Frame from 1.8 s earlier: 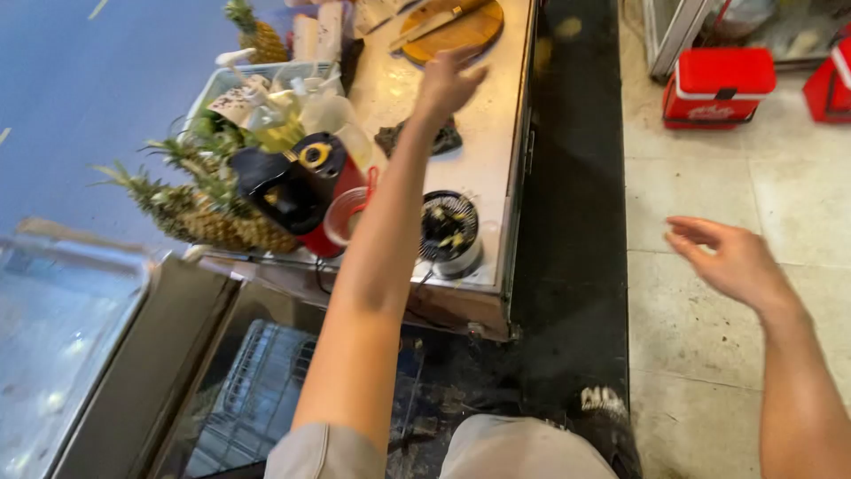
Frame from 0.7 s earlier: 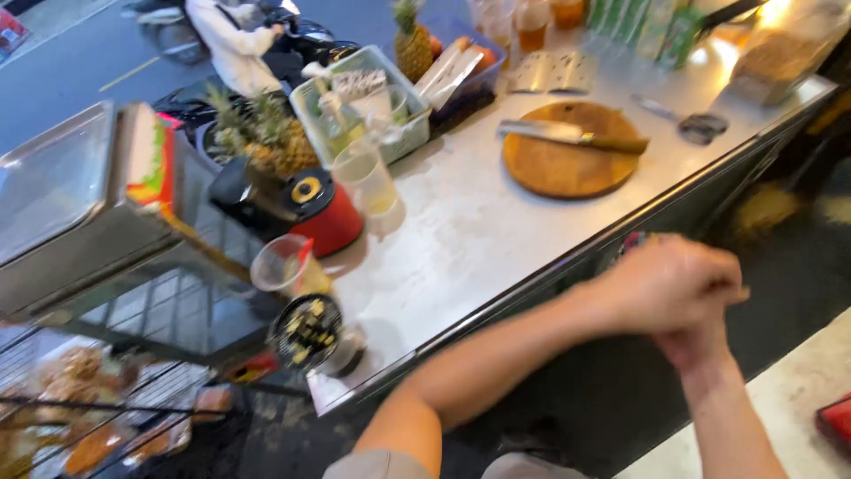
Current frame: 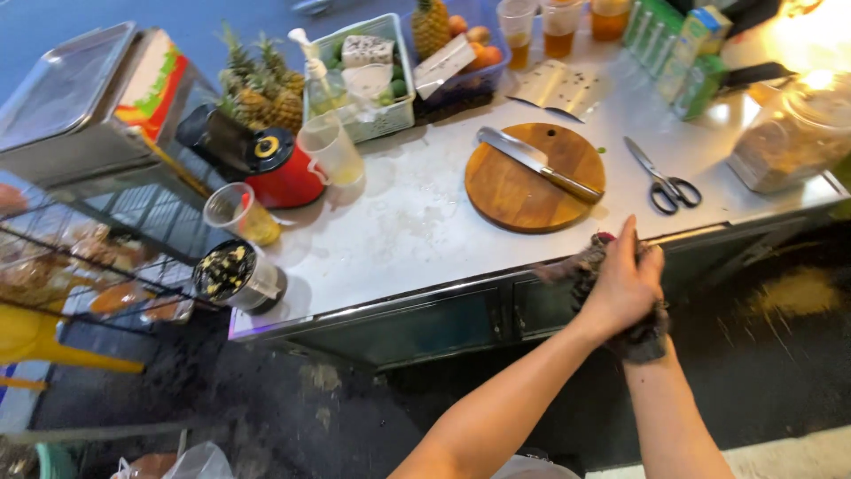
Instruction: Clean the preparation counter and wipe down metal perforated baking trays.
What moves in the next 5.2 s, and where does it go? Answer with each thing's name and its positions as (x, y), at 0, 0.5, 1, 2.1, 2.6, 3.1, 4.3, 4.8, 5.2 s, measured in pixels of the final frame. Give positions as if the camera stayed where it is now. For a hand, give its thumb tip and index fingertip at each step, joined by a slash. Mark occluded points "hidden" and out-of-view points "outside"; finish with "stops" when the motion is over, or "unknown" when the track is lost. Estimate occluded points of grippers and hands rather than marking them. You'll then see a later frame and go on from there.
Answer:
dark patterned cloth: (609, 293) (551, 219) (455, 245) hidden hidden hidden hidden (406, 226) (406, 226)
left hand: (654, 249)/(627, 223) (534, 224)/(499, 191) (435, 201)/(445, 206) outside outside outside outside outside outside/(850, 297)
right hand: (644, 260)/(620, 239) (543, 194)/(533, 186) (442, 244)/(442, 226) outside outside outside outside outside outside

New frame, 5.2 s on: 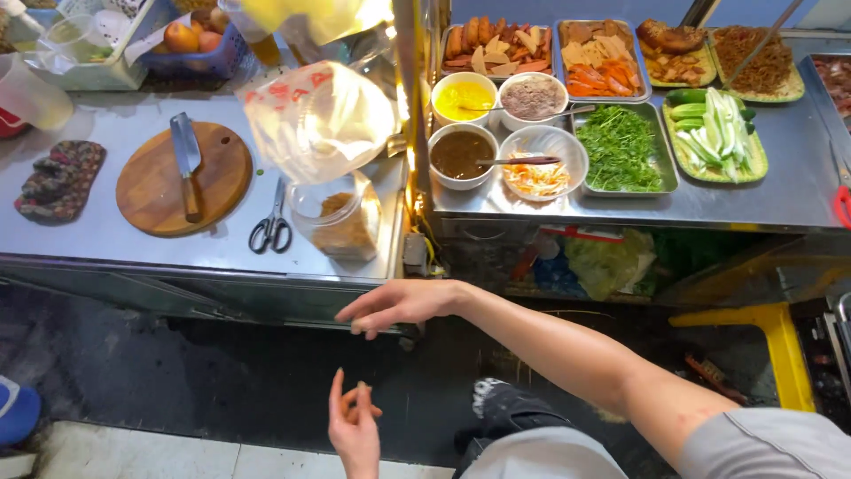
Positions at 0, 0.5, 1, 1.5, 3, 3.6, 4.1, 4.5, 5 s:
flypaper sheet with scattered flies: (154, 41) (154, 41) (154, 41) (154, 41) (178, 121) (192, 198) stops
flypaper sheet dense with flies: hidden hidden (102, 8) (102, 8) (102, 8) (102, 8) outside outside outside
flypaper sheet with scattered flies: (242, 99) (242, 99) (262, 101) (266, 112) (288, 108) stops
left hand: (365, 389)/(341, 371) (207, 312)/(208, 298) (68, 258)/(82, 244) (53, 222)/(80, 214) (14, 128)/(44, 129) (60, 132)/(64, 133) (57, 130)/(58, 130) (67, 134)/(68, 135) (66, 133)/(66, 133)
right hand: (363, 326)/(341, 319) (94, 233)/(81, 234) (306, 98)/(316, 97) (307, 118)/(312, 118) (179, 101)/(179, 109) (112, 2)/(117, 10) outside outside outside

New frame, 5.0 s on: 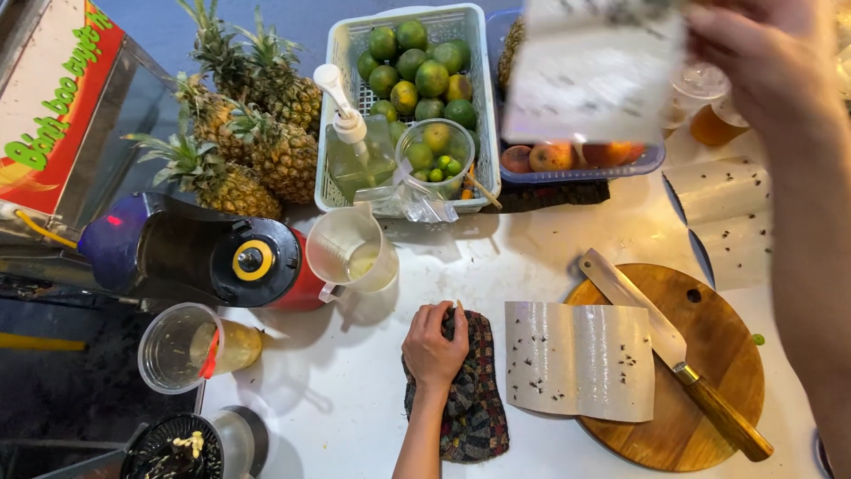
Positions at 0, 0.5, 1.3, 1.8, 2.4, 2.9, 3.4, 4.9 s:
flypaper sheet dense with flies: (592, 69) (534, 199) stops
left hand: (457, 309)/(449, 306) (445, 302)/(443, 294) (438, 294)/(436, 290) stops
right hand: (694, 18)/(689, 26) (671, 123)/(684, 94) (436, 65)/(441, 27) (448, 125)/(450, 102) (359, 92)/(359, 63) (464, 157)/(480, 143) (359, 64)/(357, 26) (396, 128)/(408, 124)

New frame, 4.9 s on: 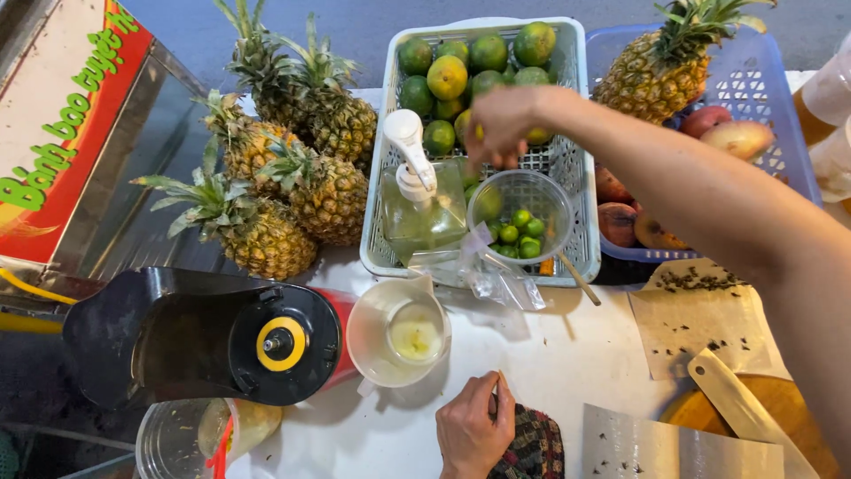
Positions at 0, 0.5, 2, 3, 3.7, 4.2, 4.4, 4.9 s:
green citrus fruit: hidden (484, 108) (513, 59) stops
green citrus fruit: (464, 175) (464, 175) (461, 169) (430, 21) stops
large green citrus fruit: hidden hidden hidden hidden hidden (430, 141) (460, 26) (470, 33)
right hand: (467, 169)/(479, 161) (480, 132)/(492, 110) (469, 201)/(447, 161) (420, 39)/outside (459, 180)/(430, 166) (440, 161)/(414, 126) (451, 66)/(462, 6) (460, 49)/outside

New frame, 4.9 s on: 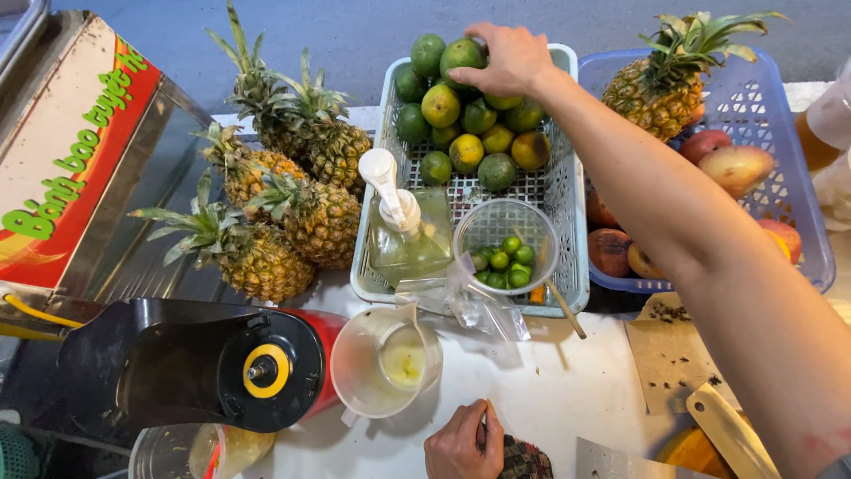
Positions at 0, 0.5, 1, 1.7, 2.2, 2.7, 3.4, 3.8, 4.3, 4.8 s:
flypaper sheet dense with flies: (675, 353) (675, 353) (675, 353) (732, 316) (548, 67) (475, 161) (483, 169) stops
right hand: (454, 77)/(468, 23) (523, 129)/(525, 121) (692, 232)/(692, 223) (813, 249)/(793, 223) (597, 59)/(585, 50) (543, 154)/(546, 135) (765, 232)/(751, 223) outside outside outside/(722, 454)

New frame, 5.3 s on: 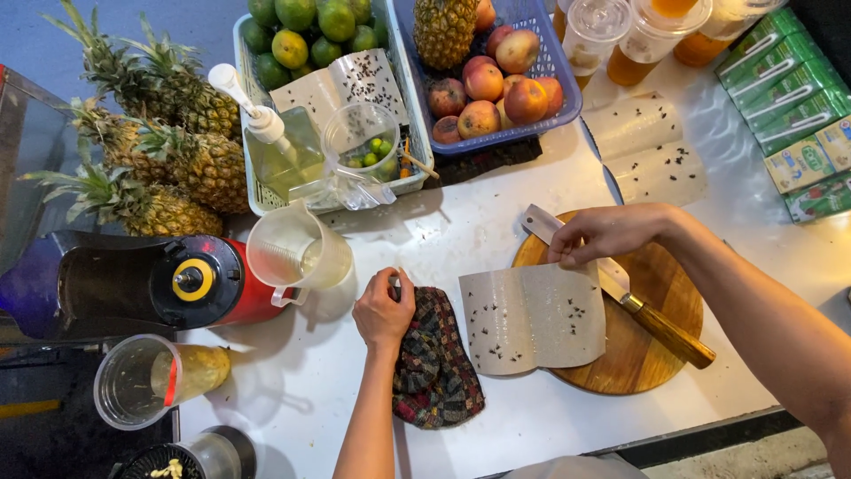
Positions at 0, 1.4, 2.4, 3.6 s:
dark patterned cloth: (433, 359) (433, 359) (432, 355) (593, 449)
flypaper sheet with scattered flies: (532, 318) (500, 87) (497, 79) (497, 79)
left hand: (400, 275)/(396, 273) (402, 276)/(399, 274) (436, 299)/(409, 282) outside/(586, 455)
right hand: (565, 266)/(555, 266) (557, 38)/(542, 25) (733, 292)/(720, 271) (569, 415)/(521, 386)

